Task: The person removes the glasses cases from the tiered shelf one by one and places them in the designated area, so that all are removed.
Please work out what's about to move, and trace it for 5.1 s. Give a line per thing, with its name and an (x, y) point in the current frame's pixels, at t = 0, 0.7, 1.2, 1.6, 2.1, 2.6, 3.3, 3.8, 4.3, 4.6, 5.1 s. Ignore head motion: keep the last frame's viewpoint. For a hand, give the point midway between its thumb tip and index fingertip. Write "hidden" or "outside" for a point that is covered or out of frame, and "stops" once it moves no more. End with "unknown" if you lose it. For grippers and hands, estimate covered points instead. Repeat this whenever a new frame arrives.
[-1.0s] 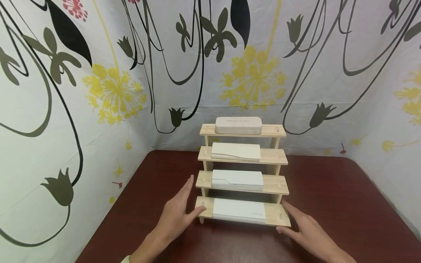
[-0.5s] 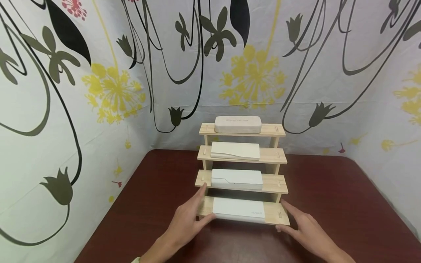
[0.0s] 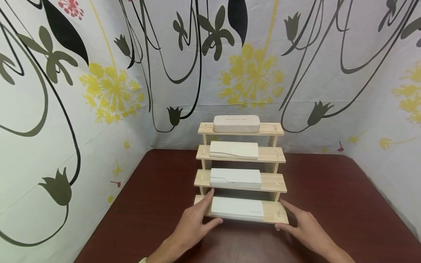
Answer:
white rectangular glasses case with small logo: (237, 208) (237, 208) (237, 208) (238, 208) (237, 208) (238, 208) (238, 208) (239, 208) (236, 205) (234, 204) (229, 200)
left hand: (222, 205) (224, 205) (224, 205) (224, 205) (224, 204) (224, 205) (226, 206) (225, 206) (221, 204) (219, 203) (214, 198)

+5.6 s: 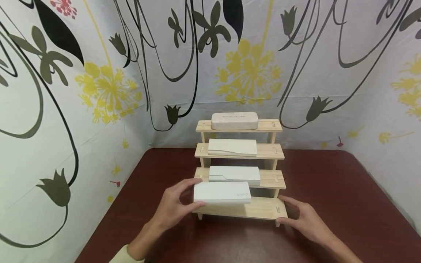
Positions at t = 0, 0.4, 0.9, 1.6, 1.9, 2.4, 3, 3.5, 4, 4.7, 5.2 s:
white rectangular glasses case with small logo: (222, 192) (216, 186) (205, 176) (188, 167) (181, 164) (170, 159) (167, 158) (169, 161) stops
left hand: (207, 192) (201, 187) (190, 178) (175, 171) (168, 170) (157, 166) (156, 163) (159, 165) stops

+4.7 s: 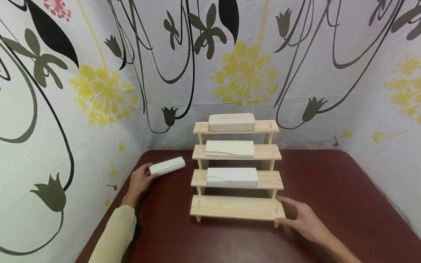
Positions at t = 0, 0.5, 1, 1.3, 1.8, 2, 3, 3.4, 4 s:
left hand: (159, 169) (159, 169) (158, 169) (156, 169) (154, 168) (153, 167) (151, 166) (154, 158) (164, 151)

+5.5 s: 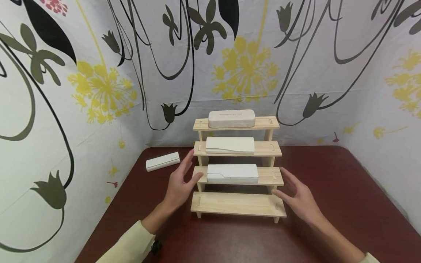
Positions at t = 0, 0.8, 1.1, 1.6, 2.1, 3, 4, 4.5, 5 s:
left hand: (201, 162) (214, 171) (215, 172) (216, 172) (217, 171) (217, 172) (218, 173) (216, 173) (212, 174)

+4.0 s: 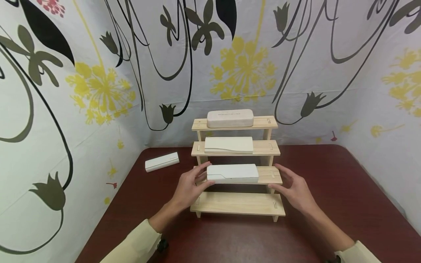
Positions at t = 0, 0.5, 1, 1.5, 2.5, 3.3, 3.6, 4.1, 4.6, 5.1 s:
white glasses case with curved flap seam: (232, 173) (231, 173) (228, 174) (219, 174) (198, 175) (184, 177) (180, 177) (172, 175) (167, 172) (164, 171)
left hand: (217, 172) (215, 172) (211, 173) (202, 174) (182, 178) (168, 181) (164, 181) (157, 180) (153, 178) (151, 177)

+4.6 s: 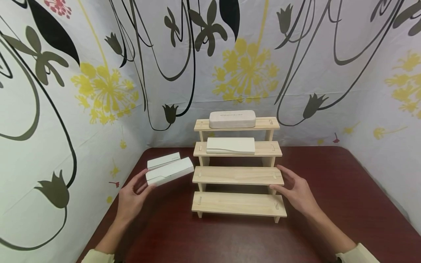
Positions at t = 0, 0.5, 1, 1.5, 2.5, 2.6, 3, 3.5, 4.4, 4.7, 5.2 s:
left hand: (155, 178) (153, 176) (152, 176) (153, 175) (153, 174) (153, 174) (153, 173) (154, 173) (152, 170) stops

